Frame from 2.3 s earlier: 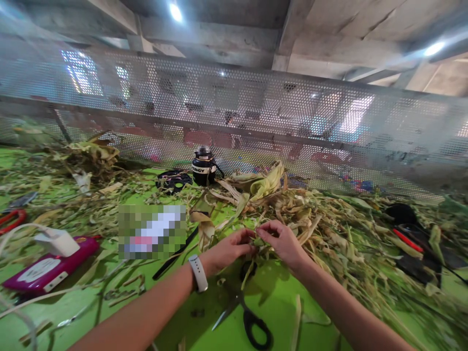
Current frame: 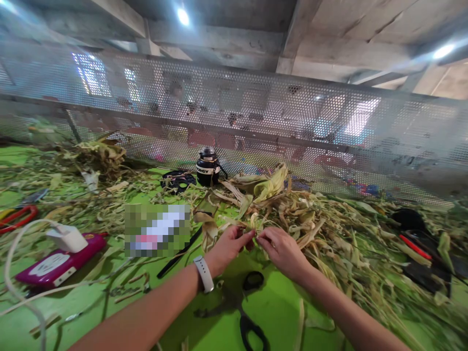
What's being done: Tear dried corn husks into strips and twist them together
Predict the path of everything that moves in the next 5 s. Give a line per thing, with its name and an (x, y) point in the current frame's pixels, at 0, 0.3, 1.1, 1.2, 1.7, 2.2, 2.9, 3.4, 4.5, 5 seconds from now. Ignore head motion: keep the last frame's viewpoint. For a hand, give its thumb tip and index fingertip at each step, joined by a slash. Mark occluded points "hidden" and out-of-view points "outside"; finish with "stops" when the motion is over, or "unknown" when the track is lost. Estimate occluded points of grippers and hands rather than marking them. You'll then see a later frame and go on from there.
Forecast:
bunch of corn husk strips: (253, 234) (253, 232) (253, 235) (254, 237) (245, 228) (249, 234) (254, 242) (262, 253) (256, 244) (260, 238)
left hand: (259, 232)/(253, 240) (255, 229)/(253, 236) (261, 234)/(260, 237) (259, 232)/(257, 230) (254, 227)/(251, 227) (256, 230)/(252, 233) (258, 235)/(257, 245) (271, 263)/(261, 272) (264, 248)/(243, 252) (258, 234)/(260, 240)
right hand: (258, 238)/(260, 247) (262, 234)/(261, 237) (251, 253)/(258, 261) (247, 260)/(256, 268) (251, 250)/(255, 257) (254, 240)/(260, 252) (267, 231)/(267, 236) (256, 233)/(255, 237) (265, 236)/(261, 238) (277, 226)/(274, 223)

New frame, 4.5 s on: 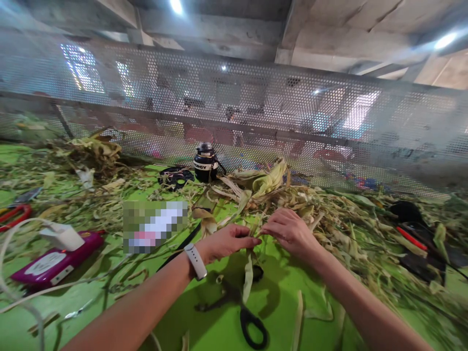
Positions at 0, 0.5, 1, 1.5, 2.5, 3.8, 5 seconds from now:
bunch of corn husk strips: (255, 239) (260, 233) (256, 227) (255, 228) (252, 226) (262, 229) (250, 224)
left hand: (263, 243)/(242, 247) (257, 229)/(259, 235) (257, 225)/(255, 224) (258, 229)/(248, 237) (258, 225)/(257, 225) (262, 231)/(261, 241) (253, 222)/(250, 230)
right hand: (265, 230)/(261, 233) (276, 220)/(274, 218) (261, 233)/(267, 235) (264, 227)/(273, 241) (251, 242)/(252, 248) (267, 218)/(261, 228) (259, 226)/(264, 243)

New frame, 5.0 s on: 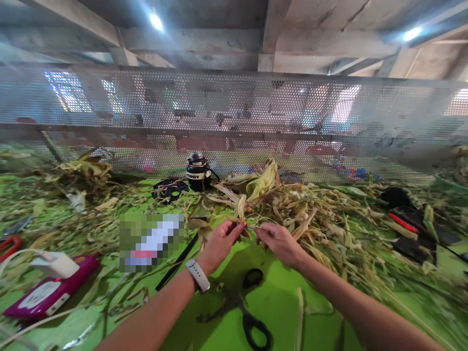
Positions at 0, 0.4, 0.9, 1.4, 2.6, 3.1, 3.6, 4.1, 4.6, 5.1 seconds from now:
left hand: (248, 225)/(246, 233) (240, 220)/(245, 221) (247, 225)/(246, 226) (252, 228)/(247, 237) (252, 239)/(251, 229) (248, 234)/(244, 226) (247, 239)/(252, 236) (256, 233)/(255, 230) (245, 228)/(242, 233) (251, 239)/(254, 239)
right hand: (254, 229)/(261, 244) (265, 216)/(267, 229) (253, 234)/(255, 225) (259, 222)/(259, 229) (255, 235)/(257, 234) (256, 232)/(260, 236) (254, 234)/(257, 239) (256, 229)/(259, 223) (254, 237)/(256, 238) (256, 228)/(259, 234)

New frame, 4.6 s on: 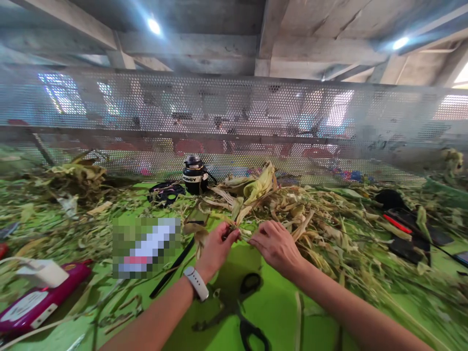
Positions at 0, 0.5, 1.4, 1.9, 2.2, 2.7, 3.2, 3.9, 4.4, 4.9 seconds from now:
bunch of corn husk strips: (240, 233) (247, 235) (242, 234) (244, 241) (247, 239) (252, 241) (248, 236) (248, 244) stops
left hand: (242, 232)/(239, 236) (247, 243)/(251, 243) (245, 233)/(241, 233) (251, 248)/(249, 247) (247, 246)/(253, 242) (252, 243)/(251, 241) (250, 239)/(242, 238) (256, 249)/(244, 242) (257, 260)/(248, 247) (256, 252)/(248, 248)
right hand: (251, 241)/(253, 242) (253, 232)/(256, 237) (250, 242)/(250, 245) (251, 247)/(251, 247) (251, 236)/(256, 240) (251, 233)/(260, 240) (258, 234)/(253, 231) (249, 241)/(253, 240) (251, 246)/(255, 243) (249, 243)/(253, 244)

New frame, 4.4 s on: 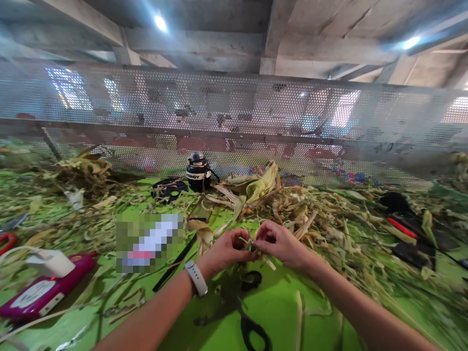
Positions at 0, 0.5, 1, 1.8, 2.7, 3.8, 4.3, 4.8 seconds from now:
bunch of corn husk strips: (252, 246) (250, 243) (253, 242) (257, 250) (253, 239) stops
left hand: (260, 259)/(250, 245) (259, 250)/(251, 246) (259, 252)/(258, 244) (263, 258)/(261, 251) (256, 243)/(252, 236) (257, 245)/(255, 234) (258, 245)/(258, 237) (256, 242)/(254, 235)
right hand: (254, 245)/(258, 241) (251, 241)/(255, 243) (257, 245)/(254, 235) (263, 248)/(261, 247) (260, 243)/(261, 234) (256, 231)/(265, 231) (258, 231)/(262, 228) (255, 234)/(263, 239)

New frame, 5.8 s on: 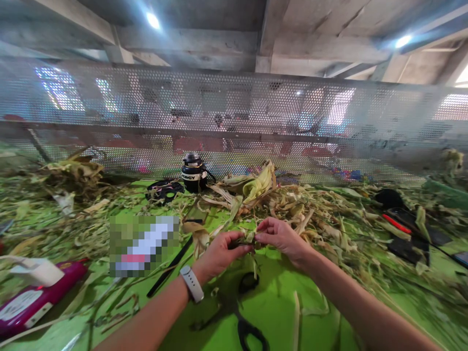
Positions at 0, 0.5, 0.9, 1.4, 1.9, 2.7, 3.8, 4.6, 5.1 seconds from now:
bunch of corn husk strips: (250, 240) (258, 253) (265, 268) (251, 241) (252, 246) (244, 234) (245, 233) (236, 228) (236, 227)
left hand: (255, 249)/(255, 243) (263, 263)/(266, 253) (264, 285)/(274, 278) (253, 245)/(247, 233) (257, 247)/(258, 250) (245, 230)/(246, 232) (254, 244)/(252, 225) (237, 222)/(240, 223) (245, 228)/(236, 236)
right hand: (253, 238)/(258, 233) (249, 236)/(258, 246) (253, 230)/(258, 236) (263, 216)/(264, 237) (253, 228)/(263, 242) (254, 231)/(261, 249) (253, 249)/(257, 257) (249, 243)/(261, 262) (257, 227)/(264, 246)

